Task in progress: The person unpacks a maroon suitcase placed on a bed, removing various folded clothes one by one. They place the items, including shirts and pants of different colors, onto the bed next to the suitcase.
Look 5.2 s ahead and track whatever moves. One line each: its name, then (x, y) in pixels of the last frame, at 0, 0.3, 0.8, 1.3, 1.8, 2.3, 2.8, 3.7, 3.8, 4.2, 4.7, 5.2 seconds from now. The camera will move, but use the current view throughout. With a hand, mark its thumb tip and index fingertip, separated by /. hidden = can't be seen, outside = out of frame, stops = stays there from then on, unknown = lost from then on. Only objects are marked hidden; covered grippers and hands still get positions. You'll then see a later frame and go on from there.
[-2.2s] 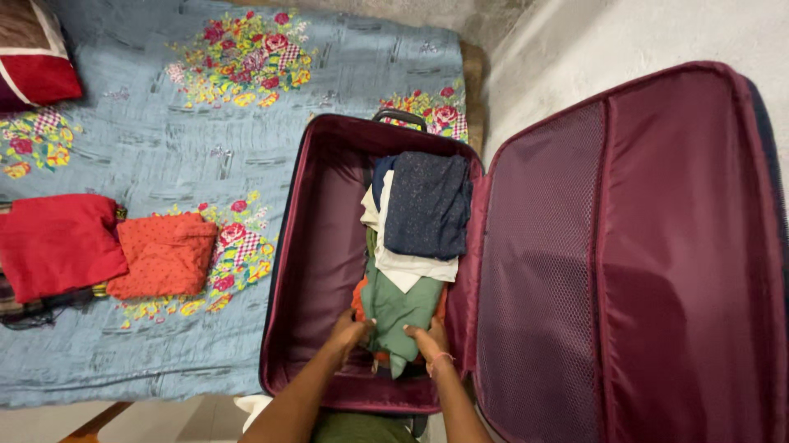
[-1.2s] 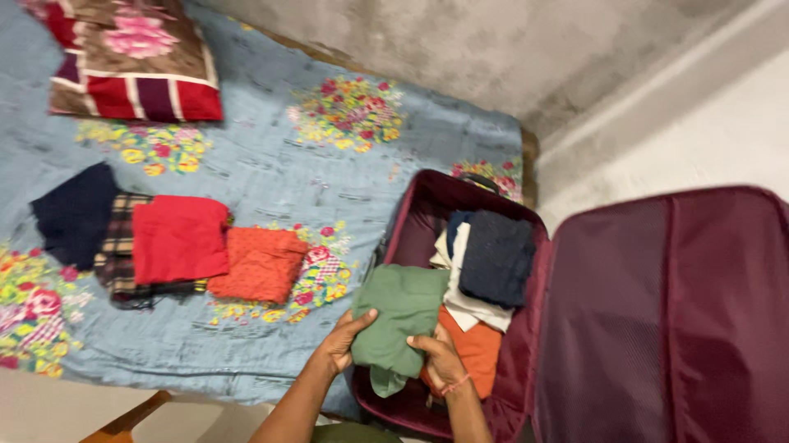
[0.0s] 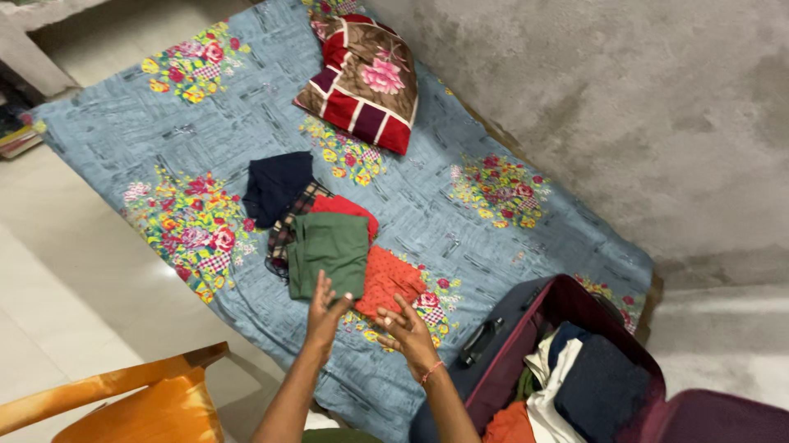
plain orange garment: (509, 426) (509, 426) (509, 426) (509, 426) (509, 426) outside outside (493, 394) (488, 383) (459, 350) (398, 309) (344, 247)
left hand: (350, 296)/(320, 271) (415, 331)/(395, 291) (515, 417)/(506, 363) outside/(587, 437) outside/(542, 442) outside outside (504, 412)/(523, 417) (497, 404)/(516, 409) (456, 371)/(479, 372) (383, 330)/(403, 323) (345, 285)/(326, 269)
right hand: (387, 321)/(398, 297) (427, 343)/(435, 319) (527, 426)/(534, 398) outside outside outside outside outside/(550, 438) outside/(542, 431) (482, 428)/(503, 391) (411, 368)/(422, 335) (399, 294)/(423, 266)

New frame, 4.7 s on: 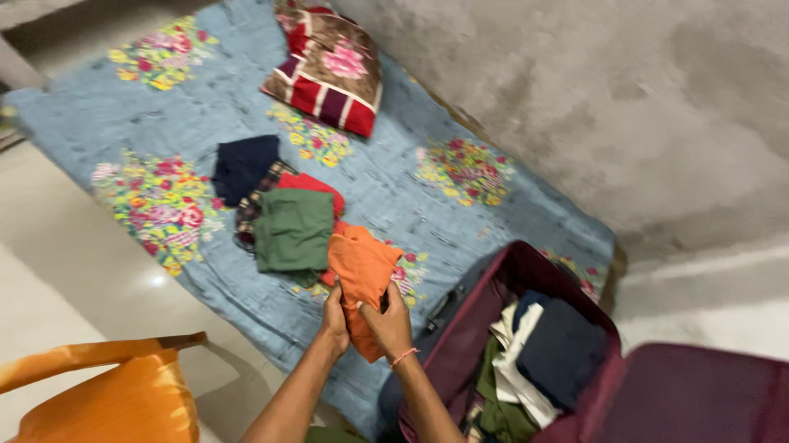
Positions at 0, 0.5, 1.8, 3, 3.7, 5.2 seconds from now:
plain orange garment: (364, 273) (309, 217) (287, 204) stops
navy, green and beige patchwork garment: outside outside outside outside outside (396, 280)
left hand: (340, 279)/(361, 274) (301, 238)/(285, 227) (498, 406)/(497, 403) outside/(472, 442) outside (377, 272)/(371, 264)
right hand: (360, 303)/(372, 275) (353, 243)/(375, 215) (500, 437)/(521, 429) outside outside (407, 289)/(416, 278)

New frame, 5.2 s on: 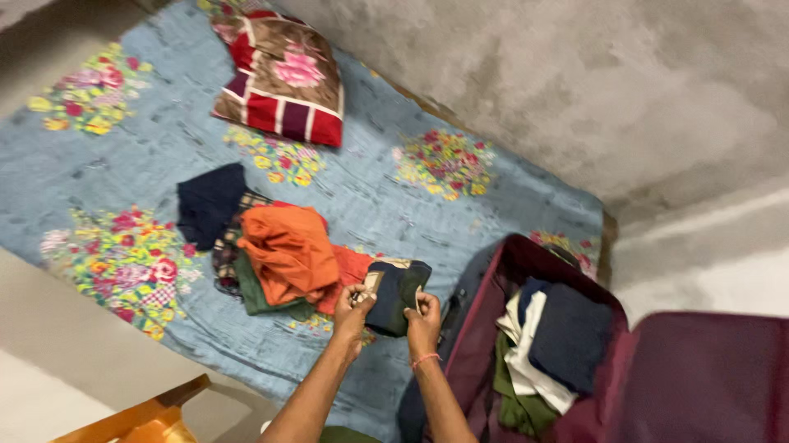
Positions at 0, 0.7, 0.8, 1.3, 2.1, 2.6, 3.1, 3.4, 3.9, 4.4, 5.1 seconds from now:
navy, green and beige patchwork garment: (394, 295) (293, 270) stops
speckled navy garment: (571, 337) (571, 337) (571, 337) (571, 337) (571, 337) (579, 350) (550, 376) (517, 372) (462, 347) (380, 283) (281, 234)
left hand: (375, 297)/(367, 289) (344, 306)/(322, 290) (374, 309)/(354, 289) (511, 364)/(505, 344) (573, 371)/(551, 358) (576, 371)/(571, 374) (538, 356)/(544, 368) (516, 375)/(507, 358) (448, 358)/(439, 333) (345, 306)/(331, 277) (291, 304)/(297, 290)
right hand: (409, 309)/(416, 295) (366, 345)/(363, 320) (380, 348)/(379, 322) (509, 396)/(510, 381) (559, 378)/(562, 372) (570, 384)/(569, 383) (562, 414)/(565, 416) (535, 420)/(535, 410) (481, 400)/(482, 386) (404, 335)/(405, 318) (338, 344)/(345, 322)

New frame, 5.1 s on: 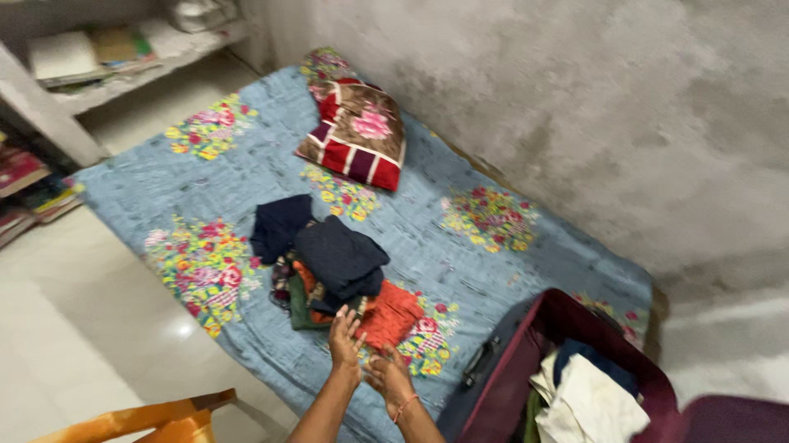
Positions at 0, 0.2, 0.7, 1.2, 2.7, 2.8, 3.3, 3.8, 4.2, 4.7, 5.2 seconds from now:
white garment: (592, 404) (592, 404) (592, 404) (592, 404) outside outside outside (452, 380) (381, 347) (353, 344) (341, 313)
left hand: (338, 317)/(344, 307) (368, 322)/(375, 311) (457, 361)/(461, 351) (550, 424)/(543, 409) outside outside outside (436, 381)/(436, 381) (361, 346)/(369, 338) (334, 339)/(340, 336) (329, 300)/(327, 305)
right hand: (373, 362)/(381, 346) (407, 369)/(419, 354) (489, 425)/(500, 415) outside outside outside outside (476, 418)/(475, 393) (400, 377)/(400, 353) (375, 356)/(371, 340) (358, 318)/(361, 303)

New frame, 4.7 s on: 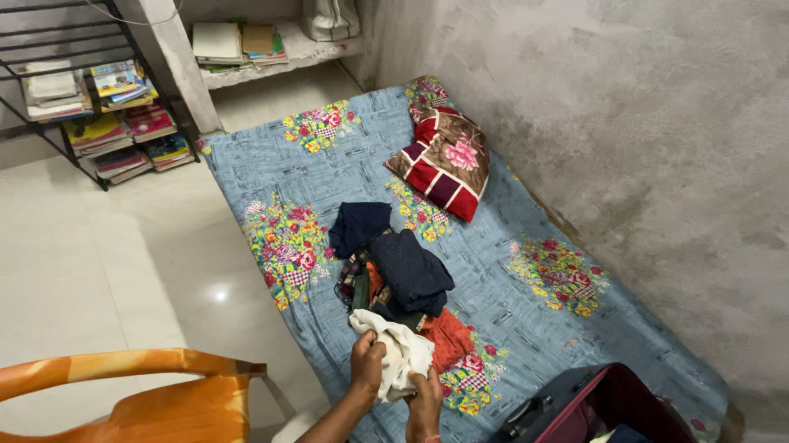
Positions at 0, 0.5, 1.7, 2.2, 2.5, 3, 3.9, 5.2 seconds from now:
white garment: (394, 352) (389, 321) (415, 259) stops
smooth dark blue garment: (629, 436) (629, 436) (629, 436) (629, 436) (629, 436) (629, 436) outside outside
left hand: (383, 344)/(389, 343) (383, 306)/(380, 310) (396, 285)/(408, 285) (446, 374)/(462, 370) outside outside outside outside
right hand: (414, 371)/(413, 354) (405, 330)/(410, 317) (378, 353)/(415, 354) (429, 416)/(464, 422) outside outside outside outside

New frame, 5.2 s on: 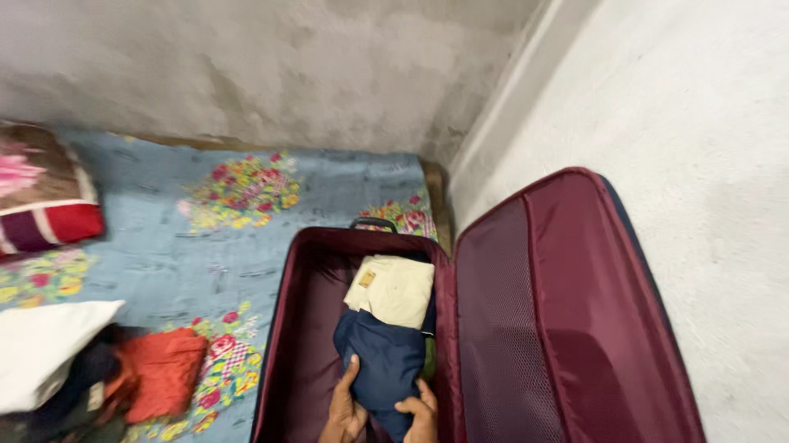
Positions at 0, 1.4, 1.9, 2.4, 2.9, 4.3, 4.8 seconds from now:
smooth dark blue garment: (383, 363) outside outside outside outside outside outside
left hand: (352, 355)/(367, 353) outside outside outside outside outside outside
right hand: (404, 399)/(401, 370) outside outside outside outside outside outside

